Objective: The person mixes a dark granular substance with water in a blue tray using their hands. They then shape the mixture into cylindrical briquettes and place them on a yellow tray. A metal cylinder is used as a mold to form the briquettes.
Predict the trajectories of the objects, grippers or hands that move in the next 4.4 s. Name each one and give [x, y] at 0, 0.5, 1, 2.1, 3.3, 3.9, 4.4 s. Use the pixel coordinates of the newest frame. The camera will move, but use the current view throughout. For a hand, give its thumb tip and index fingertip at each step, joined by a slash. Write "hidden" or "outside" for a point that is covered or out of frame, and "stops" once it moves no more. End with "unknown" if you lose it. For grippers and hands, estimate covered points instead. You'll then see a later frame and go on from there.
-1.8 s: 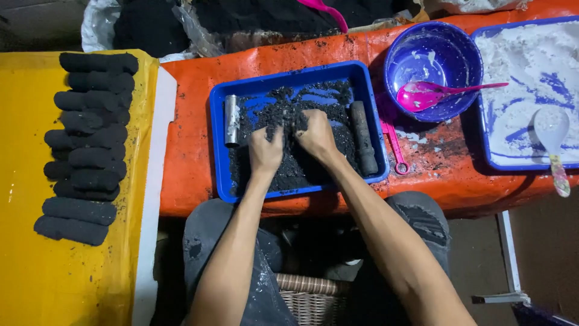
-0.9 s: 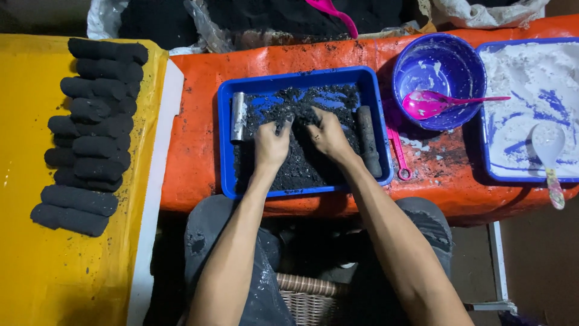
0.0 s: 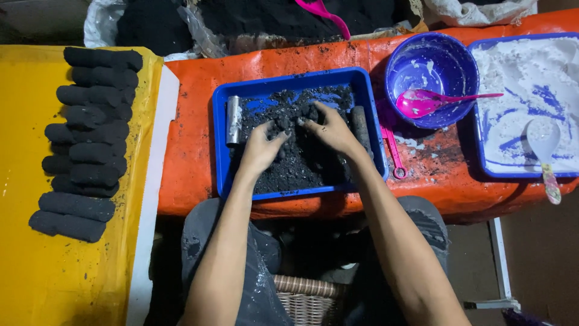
left hand: [287, 133]/[288, 128] [274, 120]/[278, 135] [280, 137]/[278, 131] [296, 142]/[297, 122] [261, 137]/[262, 124] [299, 136]/[293, 150] [292, 130]/[292, 145]
right hand: [303, 122]/[303, 105] [309, 130]/[308, 129] [330, 132]/[326, 130] [323, 126]/[326, 118] [299, 145]/[295, 126] [306, 135]/[302, 124] [311, 131]/[307, 124]

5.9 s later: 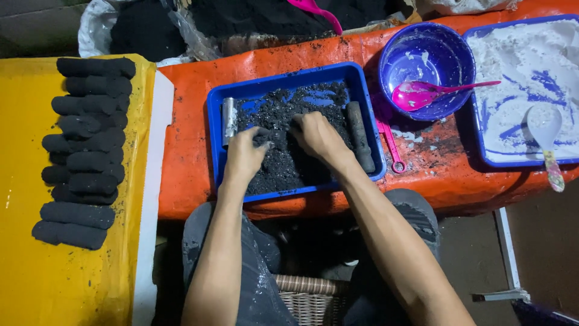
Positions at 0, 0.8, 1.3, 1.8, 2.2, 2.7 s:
black granular charcoal mixture: [285, 140] [287, 141] [286, 137] [295, 141] [301, 148] [305, 150]
left hand: [272, 148]/[270, 135] [278, 134]/[281, 129] [269, 121]/[274, 133] [285, 145]/[286, 128] [285, 150]/[275, 124] [300, 182]/[294, 161]
right hand: [295, 132]/[297, 134] [299, 118]/[298, 118] [298, 125]/[297, 126] [317, 130]/[316, 109] [341, 152]/[337, 134] [473, 177]/[495, 156]

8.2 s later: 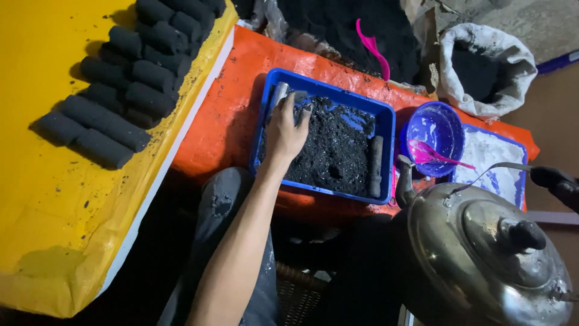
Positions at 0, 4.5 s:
left hand: [307, 110]/[300, 93] [336, 153]/[330, 124]

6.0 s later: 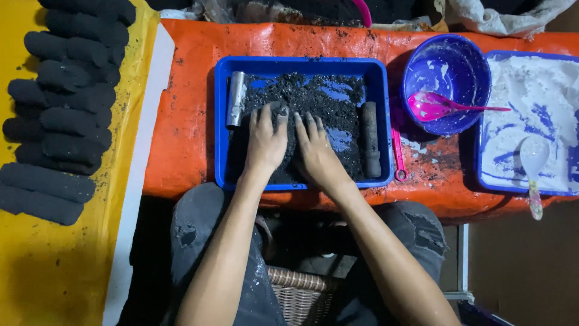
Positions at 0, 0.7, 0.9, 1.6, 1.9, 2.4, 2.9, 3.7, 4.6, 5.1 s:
left hand: [285, 112]/[276, 104] [281, 106]/[277, 101] [278, 105]/[275, 98] [281, 116]/[275, 103] [285, 117]/[282, 104] [287, 112]/[285, 103] [288, 115]/[282, 101] [312, 134]/[313, 119] [286, 127]/[284, 113] [285, 111]/[284, 98]
right hand: [294, 163]/[296, 114] [291, 133]/[292, 110] [297, 117]/[291, 112] [295, 132]/[292, 115] [303, 131]/[307, 117] [309, 112]/[299, 102] [314, 114]/[311, 89] [317, 110]/[315, 94] [314, 129]/[312, 123] [305, 131]/[301, 115]

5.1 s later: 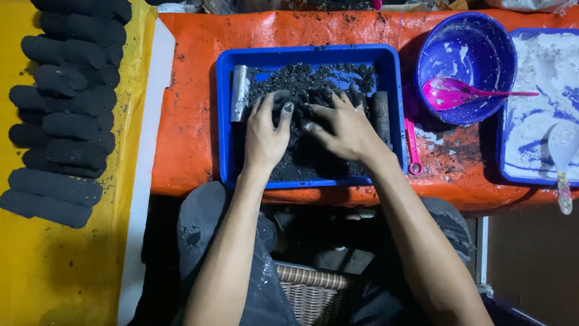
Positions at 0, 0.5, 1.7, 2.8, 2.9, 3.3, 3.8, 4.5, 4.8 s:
left hand: [287, 106]/[286, 92] [293, 110]/[287, 94] [307, 134]/[312, 116] [302, 117]/[304, 108] [303, 114]/[301, 100] [301, 113]/[305, 94] [312, 110]/[302, 86] [295, 85]/[295, 73] [295, 91]/[294, 82]
right hand: [309, 126]/[305, 109] [323, 113]/[308, 96] [340, 134]/[335, 104] [337, 112]/[339, 120] [337, 111]/[340, 123] [341, 119]/[333, 119] [306, 136]/[306, 99] [302, 112]/[318, 83] [314, 121]/[311, 111]

